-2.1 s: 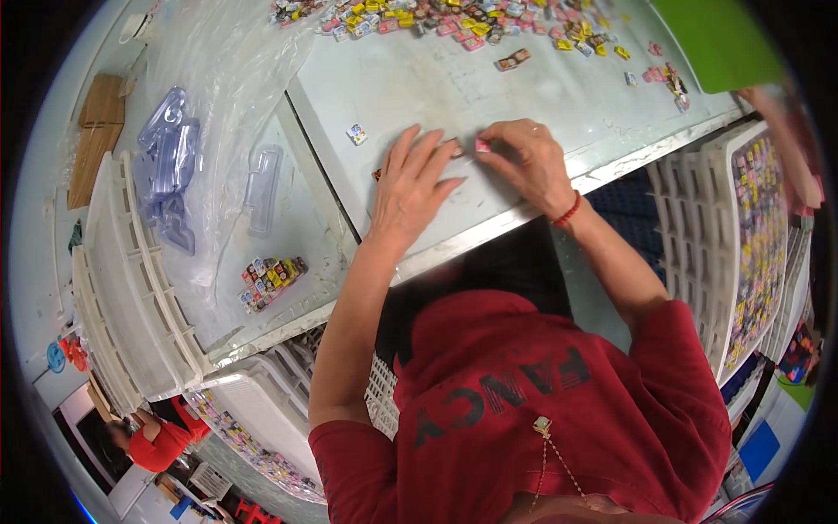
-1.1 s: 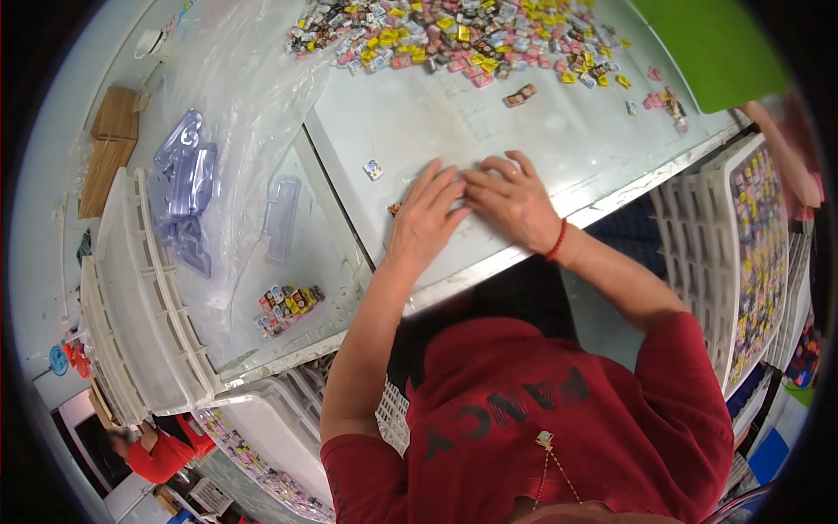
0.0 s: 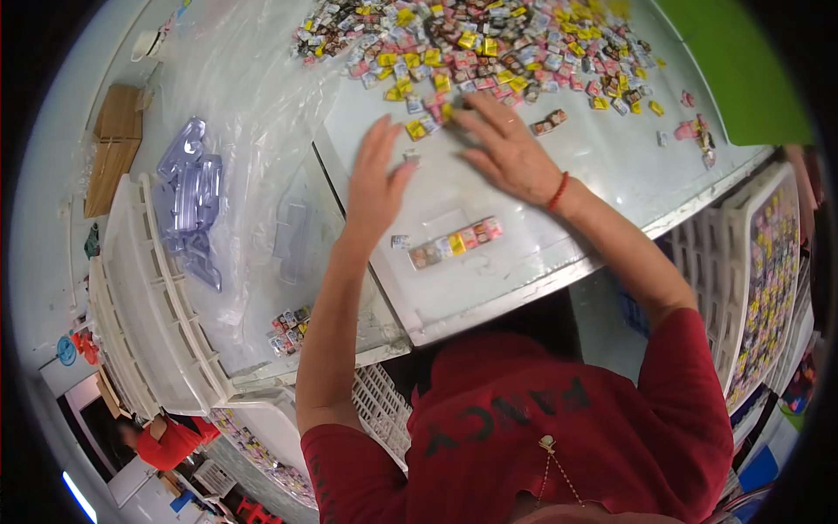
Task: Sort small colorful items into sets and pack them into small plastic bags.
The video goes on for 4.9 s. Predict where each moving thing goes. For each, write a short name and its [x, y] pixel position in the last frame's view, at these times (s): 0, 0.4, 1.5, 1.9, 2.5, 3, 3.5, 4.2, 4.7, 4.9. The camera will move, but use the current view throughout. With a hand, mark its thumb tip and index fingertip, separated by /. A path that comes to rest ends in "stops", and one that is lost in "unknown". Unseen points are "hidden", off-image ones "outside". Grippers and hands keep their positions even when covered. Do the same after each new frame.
clear plastic blister tray: [456, 241] [456, 241] [456, 241] [456, 241] [456, 241] [456, 241] [458, 239] [456, 234] [456, 228] [463, 225]
short row of white, yellow and pink packets: hidden hidden [427, 132] [430, 137] [435, 146] [432, 180] [453, 221] [448, 217] [452, 211] [460, 208]
left hand: [412, 166]/[404, 132] [413, 171]/[404, 150] [427, 144]/[419, 123] [430, 143]/[426, 129] [433, 155]/[426, 144] [431, 196]/[422, 180] [448, 229]/[445, 218] [451, 264]/[409, 214] [399, 265]/[395, 250] [413, 248]/[411, 234]
right hand: [470, 150]/[456, 114] [455, 128]/[451, 107] [445, 130]/[435, 115] [448, 136]/[438, 121] [471, 126]/[463, 117] [468, 169]/[462, 155] [466, 219]/[464, 209] [510, 210]/[499, 189] [511, 217]/[507, 193] [516, 213]/[510, 200]

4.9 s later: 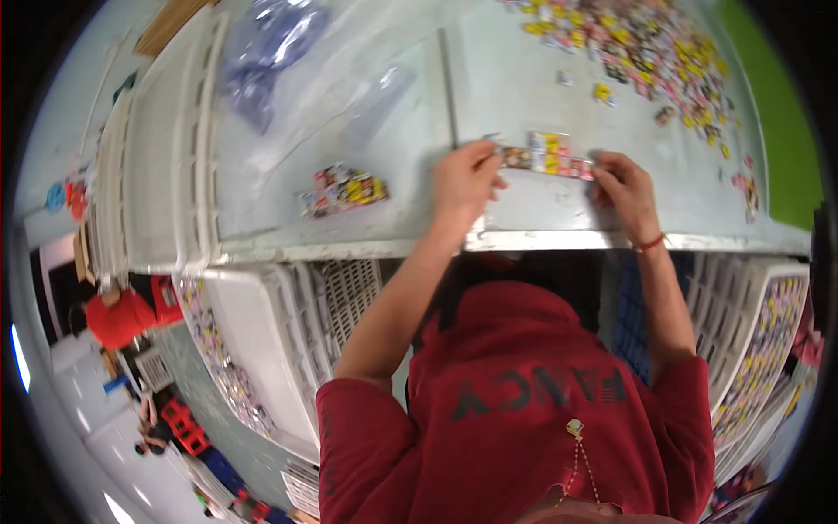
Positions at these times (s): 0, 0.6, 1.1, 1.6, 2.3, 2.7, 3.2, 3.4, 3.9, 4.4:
clear plastic blister tray: [549, 157] [345, 174] [332, 174] [351, 162] [345, 147] [349, 160] [292, 247] [253, 312] [244, 327] [237, 320]
stack of filled blister trays: [343, 191] [343, 191] [337, 200] [354, 186] [349, 169] [351, 178] [299, 265] [259, 323] [247, 331] [240, 323]
small pink packet: [587, 169] [379, 172] hidden hidden hidden hidden hidden hidden hidden hidden
short row of white, yellow and pink packets: [550, 143] [344, 155] [332, 159] [350, 149] hidden hidden hidden hidden hidden hidden
left hand: [495, 158]/[493, 148] [296, 193]/[298, 180] [291, 182]/[296, 174] [314, 163]/[317, 151] [342, 196]/[352, 179] [335, 173]/[359, 172] [287, 263]/[298, 244] [249, 331]/[253, 313] [241, 346]/[247, 340] [238, 336]/[242, 334]
right hand: [594, 170]/[590, 159] [393, 164]/[393, 158] [364, 196]/[340, 142] [378, 199]/[342, 140] [371, 182]/[355, 118] [381, 189]/[362, 125] [327, 267]/[274, 218] [306, 277]/[253, 233] [345, 238]/[313, 192] [358, 224]/[332, 179]

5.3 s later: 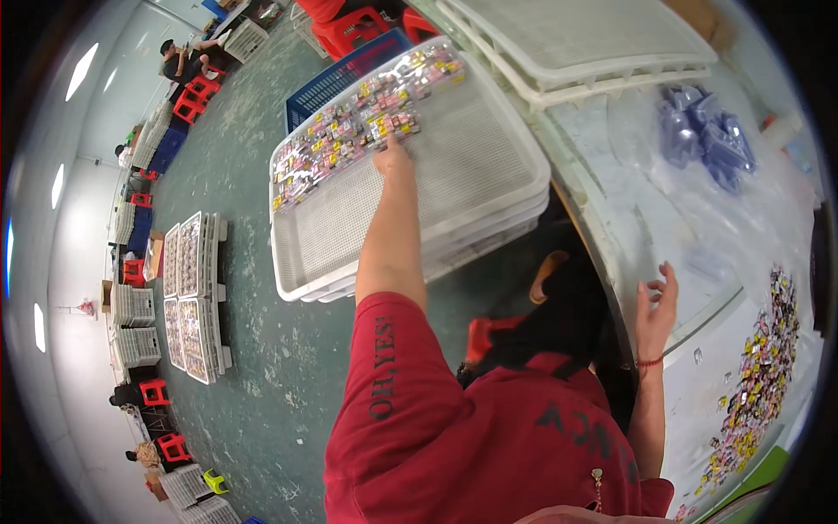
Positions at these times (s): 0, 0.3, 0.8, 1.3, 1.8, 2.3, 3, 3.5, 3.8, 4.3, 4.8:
small stack of empty bluish blister trays: hidden hidden hidden hidden hidden hidden hidden [694, 143] [684, 140] [687, 167] [702, 202]
left hand: [389, 131]/[394, 145] [389, 123]/[405, 142] [403, 118]/[419, 136] [487, 106]/[460, 106] [479, 108]/[448, 108] [488, 126]/[458, 113] [508, 152]/[499, 136] [683, 157]/[674, 135] [671, 165]/[658, 141] [671, 167]/[666, 159] [670, 199]/[680, 194]
right hand: [643, 287]/[667, 264] [650, 304]/[672, 285] [653, 301]/[674, 282] [652, 305]/[673, 287] [650, 306]/[671, 288] [650, 303]/[670, 284] [649, 320]/[672, 302] [646, 359]/[669, 348] stops

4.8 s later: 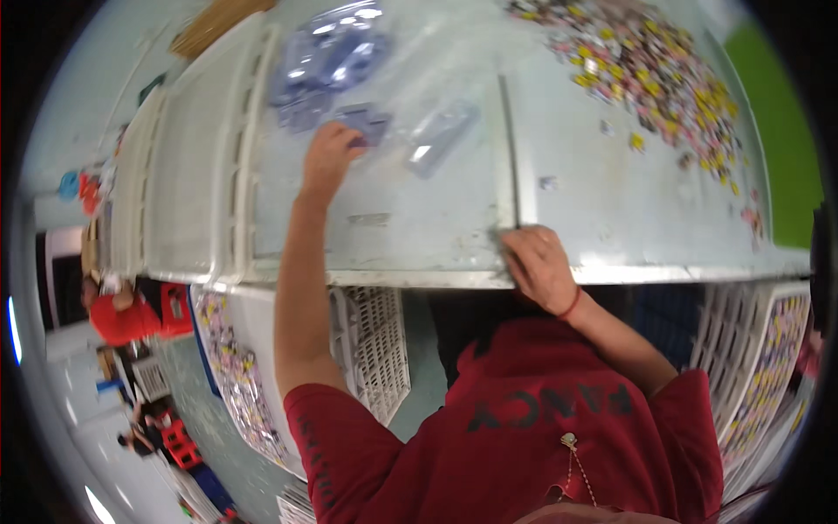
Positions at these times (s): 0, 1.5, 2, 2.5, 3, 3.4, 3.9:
clear plastic blister tray: hidden [335, 106] [409, 110] [582, 210] stops
left hand: [361, 154]/[359, 138] [337, 111]/[322, 120] [404, 106]/[406, 94] [586, 155]/[593, 138] [604, 145]/[608, 131] [614, 148]/[620, 128] [623, 158]/[629, 139]
right hand: [510, 255]/[505, 237] [579, 181]/[576, 159] [623, 174]/[617, 152] [656, 163]/[659, 149] [647, 158]/[651, 144] [642, 140]/[643, 124] [641, 139]/[640, 128]

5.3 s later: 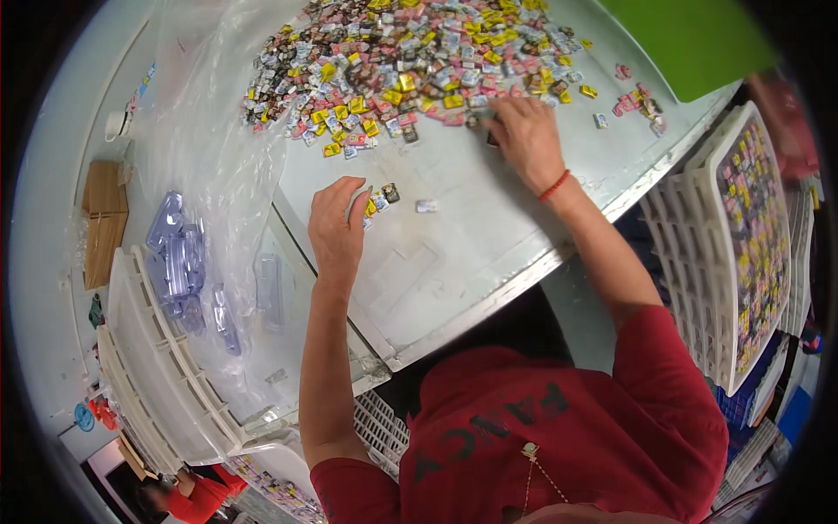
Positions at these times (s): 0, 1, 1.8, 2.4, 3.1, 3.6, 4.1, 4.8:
long row of colorful packets: [377, 202] [366, 209] [374, 203] [380, 207] [405, 281] [398, 277] [409, 280] [417, 261]
left hand: [362, 195]/[357, 180] [433, 138]/[425, 130] [372, 230]/[354, 208] [382, 218]/[371, 196] [408, 289]/[403, 279] [405, 291]/[395, 277] [427, 297]/[402, 261] [428, 284]/[418, 260]
right hand: [492, 120]/[494, 106] [486, 146]/[483, 129] [409, 189]/[385, 167] [400, 200]/[384, 183] [426, 266]/[407, 257] [427, 283]/[409, 265] [436, 294]/[419, 255] [417, 139]/[414, 125]

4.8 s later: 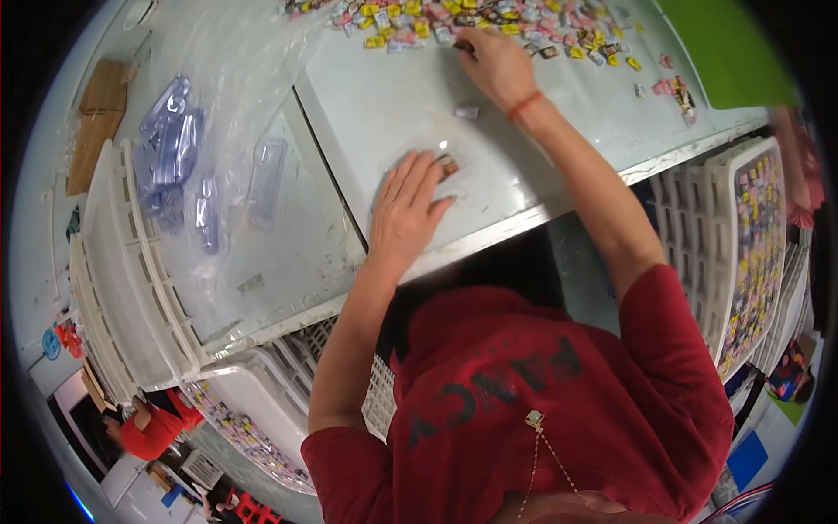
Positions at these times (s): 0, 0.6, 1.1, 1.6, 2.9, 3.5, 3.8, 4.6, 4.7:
long row of colorful packets: [444, 168] hidden hidden hidden [421, 182] [421, 182] [421, 182] [433, 193] [434, 193]
small dark brown packet: [463, 46] [473, 145] hidden hidden [469, 161] [469, 161] [469, 161] hidden hidden
small yellow packet: hidden hidden hidden hidden [385, 81] [402, 73] [385, 73] hidden hidden
small white packet: hidden hidden hidden hidden [405, 64] [418, 70] [398, 68] [429, 167] [429, 168]
small pink packet: hidden hidden hidden hidden [441, 64] [447, 71] [456, 65] [437, 170] [438, 171]
left hand: [447, 199]/[444, 169] [454, 195]/[455, 161] [449, 192]/[447, 167] [453, 196]/[449, 167] [393, 90]/[385, 71] [415, 82]/[412, 60] [401, 82]/[394, 66] [426, 184]/[423, 173] [426, 185]/[424, 174]
right hand: [466, 56]/[466, 43] [478, 153]/[480, 140] [463, 168]/[459, 154] [465, 176]/[462, 152] [455, 73]/[453, 55] [451, 80]/[446, 65] [460, 69]/[458, 58] [447, 171]/[435, 155] [448, 174]/[436, 159]

